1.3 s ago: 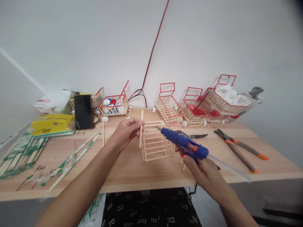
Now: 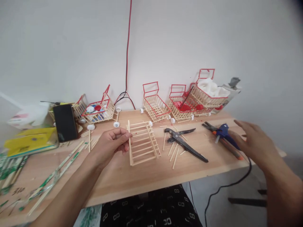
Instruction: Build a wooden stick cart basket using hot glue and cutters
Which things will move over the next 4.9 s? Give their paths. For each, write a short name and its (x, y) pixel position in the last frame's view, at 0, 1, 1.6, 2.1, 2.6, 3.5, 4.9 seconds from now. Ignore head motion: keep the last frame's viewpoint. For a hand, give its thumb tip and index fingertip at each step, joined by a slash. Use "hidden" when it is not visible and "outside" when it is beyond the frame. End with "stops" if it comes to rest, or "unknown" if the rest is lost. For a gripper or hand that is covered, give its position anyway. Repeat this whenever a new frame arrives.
wooden stick: (130, 143) (135, 145) stops
left hand: (135, 135)/(130, 138) (139, 134)/(130, 144) (134, 138)/(127, 146) (133, 137)/(128, 146) (131, 139)/(128, 145) (131, 137)/(127, 144) (130, 137)/(129, 142)
right hand: (227, 131)/(227, 123) (165, 113)/(160, 110) (161, 116)/(156, 114) stops

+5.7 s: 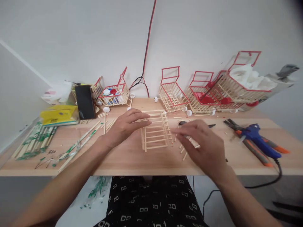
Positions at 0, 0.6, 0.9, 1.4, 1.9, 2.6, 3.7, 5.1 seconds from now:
left hand: (141, 125)/(154, 124) (139, 127)/(148, 125) stops
right hand: (180, 135)/(172, 132) (151, 168)/(144, 163) (150, 164)/(141, 158) (150, 163)/(141, 157) (150, 163)/(143, 155) (152, 164)/(146, 153) (152, 163)/(145, 151) (153, 158)/(146, 152)

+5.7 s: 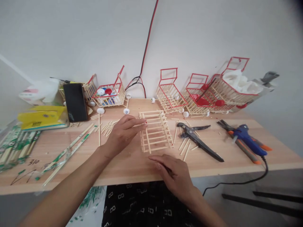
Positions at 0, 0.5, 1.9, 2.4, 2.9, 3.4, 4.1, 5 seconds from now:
left hand: (140, 128)/(149, 127) (135, 122)/(138, 116) (138, 122)/(139, 118) (140, 123)/(141, 115) (141, 124)/(141, 117) (141, 124)/(141, 117) (139, 122)/(140, 116) (138, 122)/(140, 116)
right hand: (156, 163)/(149, 159) (164, 162)/(162, 154) (151, 152)/(149, 138) (152, 151)/(149, 138) (151, 151)/(148, 138) (151, 151)/(148, 138) (175, 134)/(165, 119) (150, 146)/(143, 128)

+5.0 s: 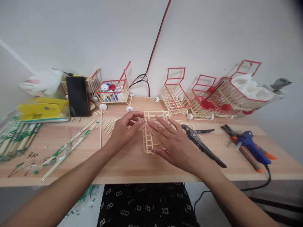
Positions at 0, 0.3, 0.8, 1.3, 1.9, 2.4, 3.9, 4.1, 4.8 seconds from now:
blue hot glue gun: (248, 140) (248, 140) (248, 140) (251, 140) (250, 139) (273, 125) (178, 127) stops
left hand: (142, 121)/(144, 115) (143, 121)/(144, 115) (139, 117)/(140, 113) (139, 116)/(140, 114) (137, 117)/(139, 115) (136, 117)/(139, 115) stops
right hand: (153, 146)/(147, 128) (157, 144)/(151, 123) (230, 129)/(231, 118) (240, 144)/(247, 138) (241, 143)/(250, 149) (264, 138)/(248, 137) (182, 136)/(188, 154) stops

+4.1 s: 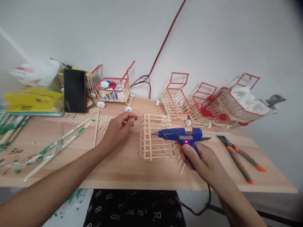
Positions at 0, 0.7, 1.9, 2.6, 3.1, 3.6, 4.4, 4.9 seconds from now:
blue hot glue gun: (184, 136) (185, 136) (183, 142) (185, 152) (185, 152) (191, 128) (178, 124) (178, 125)
right hand: (183, 144)/(186, 161) (184, 143)/(187, 163) (184, 149)/(191, 172) (185, 160)/(195, 185) (186, 161)/(195, 186) (192, 135)/(192, 154) (178, 131)/(181, 146) (178, 131)/(184, 147)

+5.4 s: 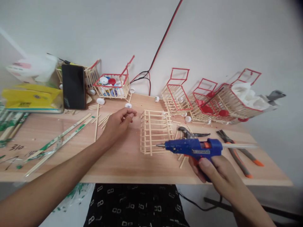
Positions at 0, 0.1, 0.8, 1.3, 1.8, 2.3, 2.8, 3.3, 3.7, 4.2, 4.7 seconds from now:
blue hot glue gun: (196, 148) (192, 153) (185, 153) (187, 155) (229, 134) (241, 140) (238, 142) (251, 143) stops
right hand: (196, 156)/(202, 178) (193, 161)/(200, 184) (187, 162)/(196, 185) (187, 163)/(197, 186) (221, 147)/(216, 139) (236, 143)/(243, 143) (238, 148)/(242, 145) (179, 174)/(170, 127) (154, 167)/(144, 129) (152, 167)/(143, 130) (158, 180)/(146, 144)

